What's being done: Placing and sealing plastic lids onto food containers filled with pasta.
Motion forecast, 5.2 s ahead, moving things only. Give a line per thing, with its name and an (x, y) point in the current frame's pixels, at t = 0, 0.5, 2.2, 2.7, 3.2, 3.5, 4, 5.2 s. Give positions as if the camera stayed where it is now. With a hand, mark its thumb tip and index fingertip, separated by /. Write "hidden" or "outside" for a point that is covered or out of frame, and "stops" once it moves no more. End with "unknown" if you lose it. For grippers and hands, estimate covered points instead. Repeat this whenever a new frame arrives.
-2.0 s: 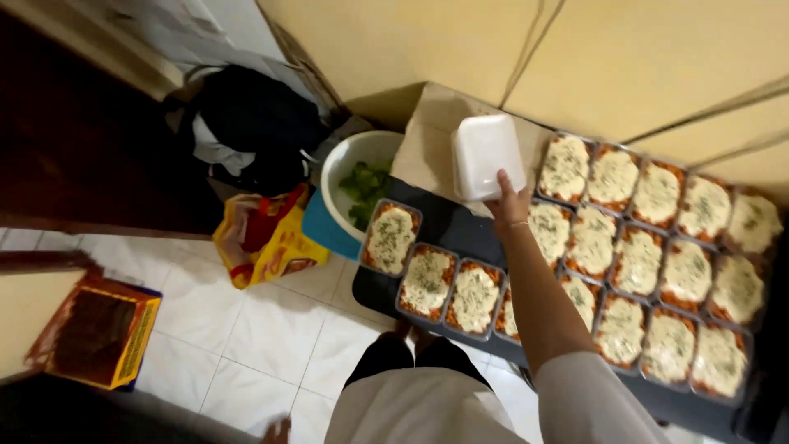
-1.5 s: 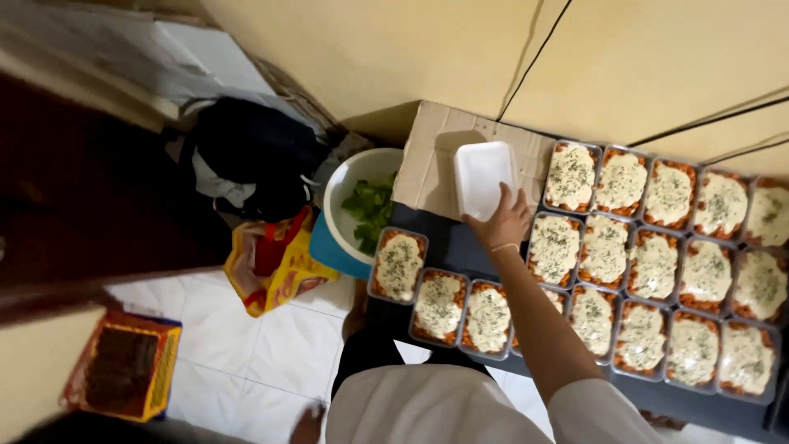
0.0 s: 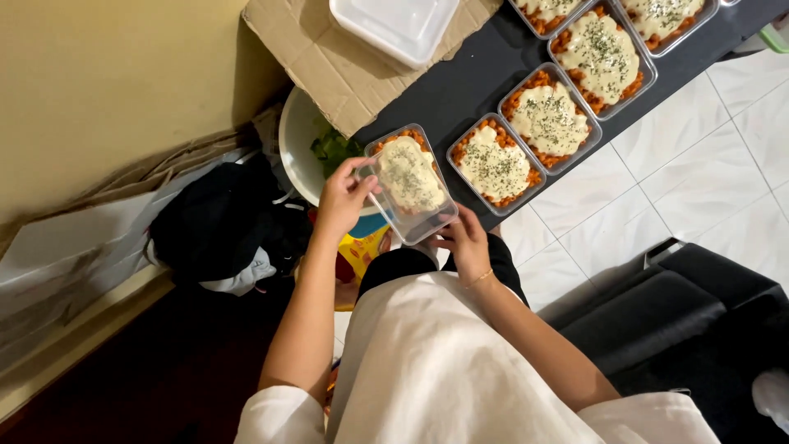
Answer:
plastic container of pasta: (407, 173) (407, 173) hidden hidden hidden (412, 234) (409, 217) (408, 168)
clear plastic lid: (407, 197) (413, 175) hidden hidden hidden (411, 241) (408, 221) (407, 167)
left hand: (376, 178)/(374, 159) (392, 155)/(392, 131) unknown

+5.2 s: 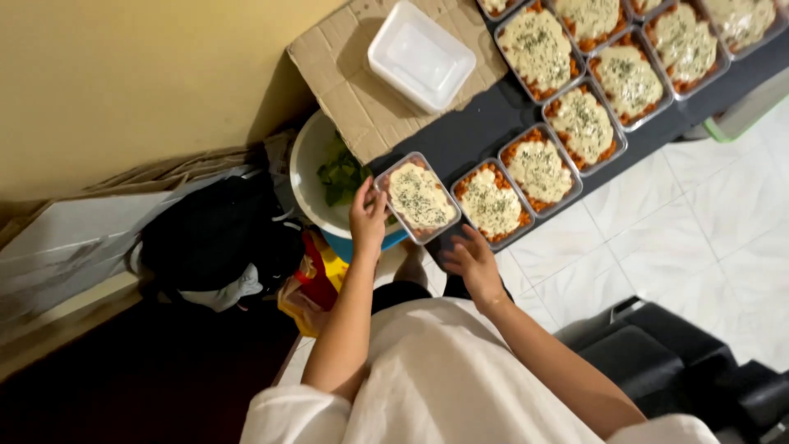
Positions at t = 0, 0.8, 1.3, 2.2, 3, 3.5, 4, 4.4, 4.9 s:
stack of plastic lids: (422, 57) (424, 53) (442, 57) stops
plastic container of pasta: (418, 199) (420, 185) (344, 104) (339, 63) stops
plastic container of pasta: (492, 203) (492, 203) (492, 203) (492, 203) (500, 200) (485, 206) (464, 224) stops
clear plastic lid: (418, 197) (420, 184) (343, 104) (339, 62) stops
clear plastic lid: hidden hidden hidden (469, 198) (505, 201) (489, 204) (467, 223) stops
left hand: (383, 192)/(370, 180) (406, 217)/(403, 213) (343, 148)/(333, 143) (420, 183)/(422, 179) (480, 185)/(477, 177) (455, 188)/(452, 177) (429, 208)/(424, 203) (428, 221)/(420, 212) (446, 187)/(445, 186)
right hand: (459, 243)/(467, 224) (431, 108)/(450, 64) (437, 113)/(468, 71) (473, 244)/(509, 196) (535, 219)/(538, 217) (524, 221)/(524, 223) (510, 229)/(510, 231) (503, 240)/(505, 239) (485, 261)/(492, 251)

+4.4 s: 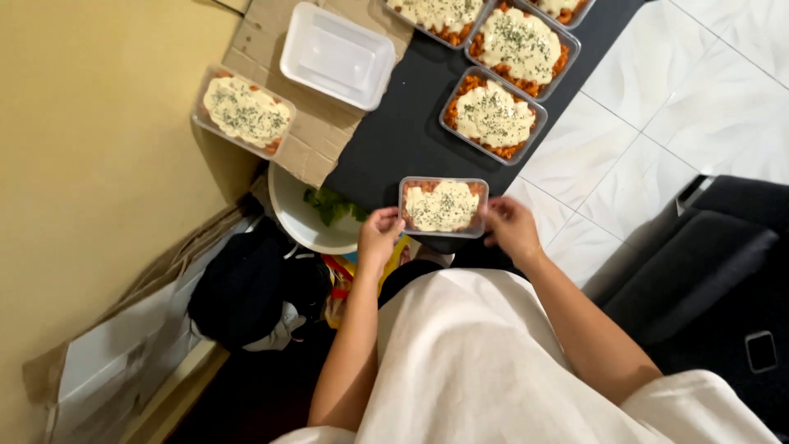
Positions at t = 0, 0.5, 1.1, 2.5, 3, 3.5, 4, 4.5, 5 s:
stack of plastic lids: (338, 55) (338, 55) (338, 55) (335, 63) (333, 80) (333, 86) (521, 69) (488, 192) (391, 185)
plastic container of pasta: (443, 206) (442, 204) (427, 208) (373, 186) (365, 157) (355, 124) (344, 83) (282, 52) (282, 52)
clear plastic lid: (443, 206) (442, 204) (427, 207) (373, 185) (365, 156) (355, 122) (343, 82) (282, 51) (282, 51)
left hand: (403, 216)/(395, 209) (406, 175)/(406, 174) (384, 223)/(381, 209) (396, 235)/(377, 207) unknown
right hand: (482, 207)/(486, 203) (477, 231)/(482, 217) (466, 200)/(466, 188) (369, 69)/(379, 59) (345, 91)/(376, 63) (342, 100)/(355, 81) (529, 97)/(534, 59) (502, 197)/(506, 174) (400, 200)/(407, 177)

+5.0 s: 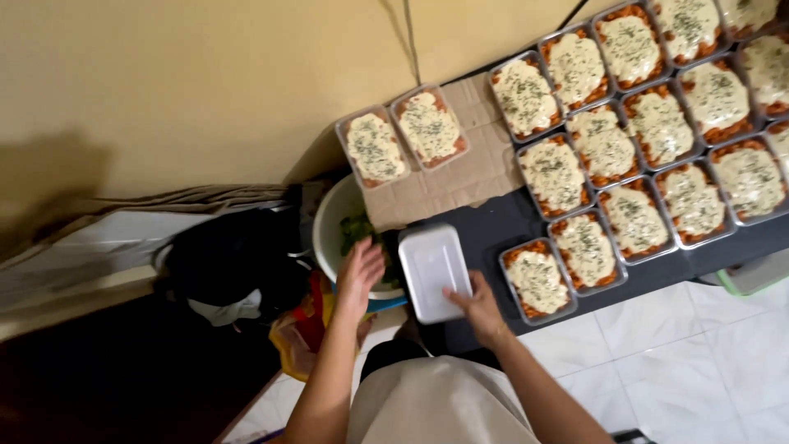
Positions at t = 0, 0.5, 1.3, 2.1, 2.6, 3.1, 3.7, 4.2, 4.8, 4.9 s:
stack of plastic lids: (435, 273) (415, 230) (420, 225) stops
plastic container of pasta: (538, 281) (538, 281) (538, 281) (536, 278) (524, 295) (495, 296) (504, 300) (493, 292) (504, 297) (506, 296)
clear plastic lid: hidden hidden (463, 317) (534, 278) (520, 293) (490, 294) (499, 297) (489, 290) (504, 296) (506, 295)
left hand: (359, 244)/(370, 240) (358, 315)/(363, 312) (417, 290)/(420, 276) (505, 258)/(507, 246) (466, 260)/(464, 258) (448, 277)/(446, 279) (485, 259)/(485, 244) (477, 253)/(470, 245) (481, 254)/(481, 255) (482, 253)/(483, 255)
right hand: (440, 291)/(454, 277) (394, 277)/(431, 229) (452, 368)/(484, 312) (561, 303)/(566, 297) (555, 311)/(553, 310) (544, 311)/(545, 318) (531, 340)/(532, 333) (511, 334)/(518, 327) (525, 333)/(531, 323) (525, 332)/(531, 323)

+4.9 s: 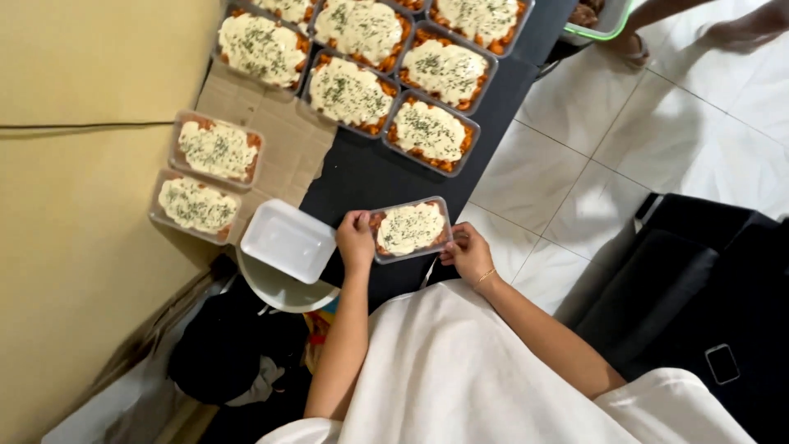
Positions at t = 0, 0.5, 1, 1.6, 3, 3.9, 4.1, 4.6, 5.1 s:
stack of plastic lids: (288, 242) (288, 242) (288, 242) (302, 246) (374, 256) (354, 261) stops
plastic container of pasta: (409, 229) (407, 230) (406, 231) (378, 205) (272, 236) stops
plastic container of pasta: (432, 132) (432, 132) (432, 132) (432, 132) (432, 132) (432, 132) (432, 132) (428, 128) (441, 165)
clear plastic lid: (409, 228) (409, 230) (409, 230) (379, 203) (272, 235) stops
clear plastic lid: hidden hidden hidden hidden hidden (387, 246) (429, 192) (429, 129) (440, 163)
left hand: (363, 213)/(366, 212) (382, 260)/(375, 249) (377, 258)/(372, 253) (316, 274)/(295, 272) (377, 282)/(361, 268) (346, 258)/(345, 249) (385, 198)/(382, 193) (390, 138)/(384, 128) (397, 171)/(391, 164)
right hand: (448, 243)/(448, 231) (450, 220)/(446, 204) (446, 219)/(445, 208) (421, 207)/(429, 200) (377, 297)/(380, 247) (418, 273)/(418, 220) (484, 182)/(480, 173) (476, 125)/(475, 118) (481, 156)/(480, 155)

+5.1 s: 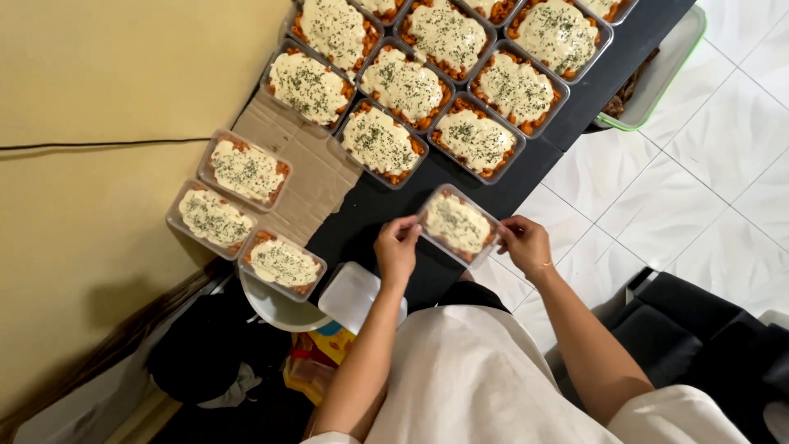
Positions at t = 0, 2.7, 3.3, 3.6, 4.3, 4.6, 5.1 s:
left hand: (417, 226)/(413, 217) (338, 128)/(337, 138) (412, 206)/(407, 207) (434, 245)/(408, 204) (430, 260)/(408, 208) (426, 257)/(405, 209) (416, 246)/(412, 245)
right hand: (498, 226)/(497, 224) (401, 126)/(396, 111) (495, 233)/(494, 227) (491, 235)/(492, 190) (489, 242)/(480, 187) (494, 245)/(478, 189) (489, 253)/(481, 195)

